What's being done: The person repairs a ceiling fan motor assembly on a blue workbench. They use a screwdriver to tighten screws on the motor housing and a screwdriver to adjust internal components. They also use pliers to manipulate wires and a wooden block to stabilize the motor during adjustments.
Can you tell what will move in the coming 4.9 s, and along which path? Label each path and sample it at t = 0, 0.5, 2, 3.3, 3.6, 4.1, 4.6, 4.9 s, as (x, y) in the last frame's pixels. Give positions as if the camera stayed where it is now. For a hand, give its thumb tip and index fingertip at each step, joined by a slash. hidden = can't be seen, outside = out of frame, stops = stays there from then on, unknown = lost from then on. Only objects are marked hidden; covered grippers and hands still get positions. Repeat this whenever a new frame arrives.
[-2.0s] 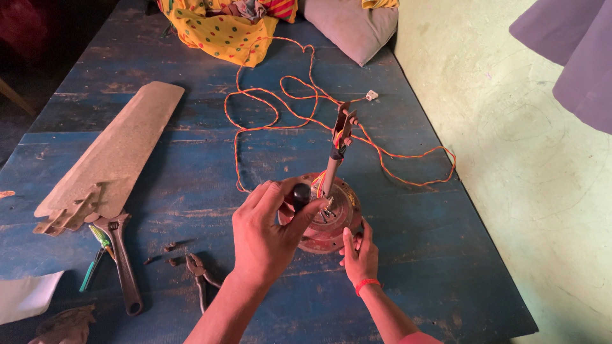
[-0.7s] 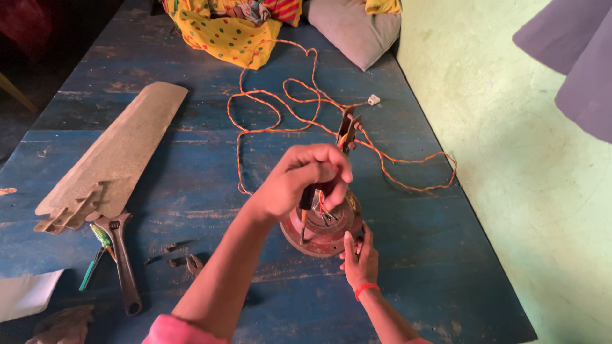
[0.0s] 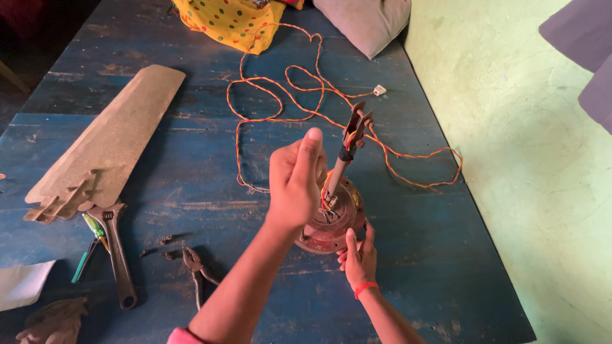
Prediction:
black-handled screwdriver: (321, 197) (327, 182) (331, 205) (306, 218) (313, 202) (315, 204) (307, 194) (304, 201)
left hand: (312, 134)/(313, 175) (334, 188)/(347, 162) (351, 210)/(338, 186) (345, 216)/(312, 194) (335, 210)/(324, 182) (340, 213)/(301, 194) (316, 195)/(310, 156) (308, 189)/(315, 158)
right hand: (349, 230)/(362, 219) (350, 230)/(361, 219) (349, 231)/(363, 219) (349, 230)/(362, 219) (350, 231)/(363, 219) (349, 230)/(362, 218) (353, 228)/(363, 216) (346, 226)/(370, 192)

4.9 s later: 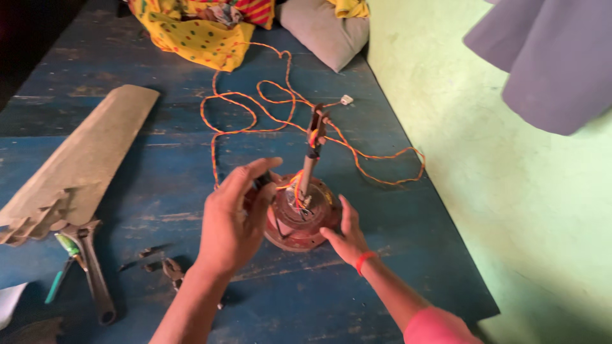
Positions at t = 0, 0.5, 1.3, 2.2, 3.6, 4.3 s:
black-handled screwdriver: (268, 199) (281, 199) (278, 201) (222, 219) (211, 218) (210, 219)
left hand: (271, 187)/(275, 158) (277, 188)/(281, 154) (268, 197)/(273, 150) (234, 212)/(230, 208) (224, 252)/(214, 231) (224, 251)/(215, 233)
right hand: (320, 226)/(341, 192) (288, 239)/(317, 191) (289, 238)/(317, 190) (287, 238)/(315, 191) (277, 238)/(284, 234) (274, 239)/(282, 233)

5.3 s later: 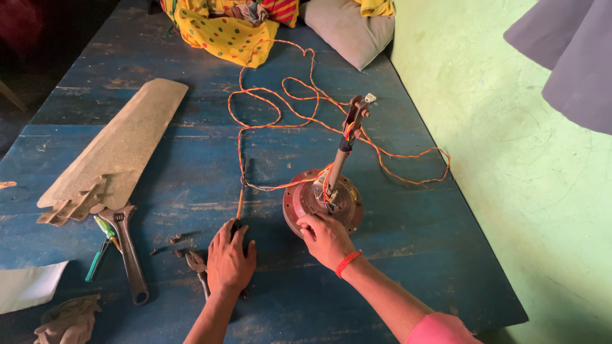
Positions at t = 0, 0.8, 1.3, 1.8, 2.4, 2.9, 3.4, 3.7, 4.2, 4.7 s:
small metal screw: (308, 227) (307, 228) (305, 227) (293, 230) (289, 226) (287, 225) hidden hidden hidden hidden
left hand: (251, 242)/(242, 225) (250, 242)/(242, 225) (250, 242)/(242, 226) (262, 245)/(257, 228) (288, 230)/(284, 222) (283, 230)/(283, 224) (256, 233)/(256, 228) (257, 235)/(257, 230) (243, 221)/(242, 216) (189, 195)/(188, 191)
right hand: (303, 228)/(302, 223) (307, 231)/(302, 221) (304, 228)/(301, 223) (298, 223)/(298, 219) (298, 226)/(295, 221) (298, 222)/(296, 218) (312, 243)/(302, 231) (311, 247)/(301, 227) (300, 247)/(308, 237) (299, 243)/(308, 236)

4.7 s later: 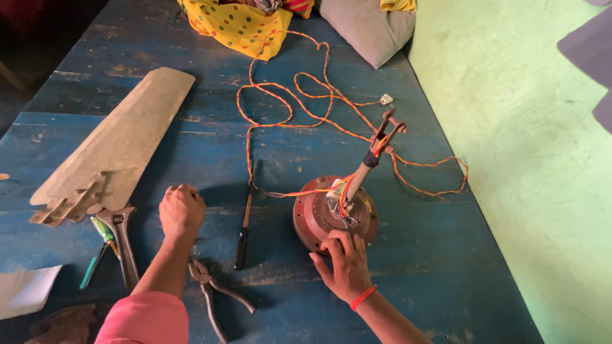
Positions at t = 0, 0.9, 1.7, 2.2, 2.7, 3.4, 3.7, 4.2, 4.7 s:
black-handled screwdriver: (247, 218) (252, 201) (231, 203) (230, 216) stops
red ceiling fan motor with downrod: (338, 209) (341, 213) (340, 213) (339, 211) (332, 212) (332, 217) stops
left hand: (196, 194)/(194, 190) (254, 219)/(248, 208) (243, 214)/(239, 207) (302, 209)/(299, 210) (304, 229)/(304, 233) (345, 257)/(330, 259) (336, 258)/(327, 262) (299, 225)/(288, 220) (298, 220)/(290, 217)
right hand: (313, 255)/(323, 248) (317, 255)/(319, 240) (317, 254)/(319, 240) (318, 255)/(320, 245) (338, 263)/(336, 253) (377, 245)/(369, 235) (371, 241)/(367, 231) (349, 225)/(364, 206) (349, 223)/(360, 207)

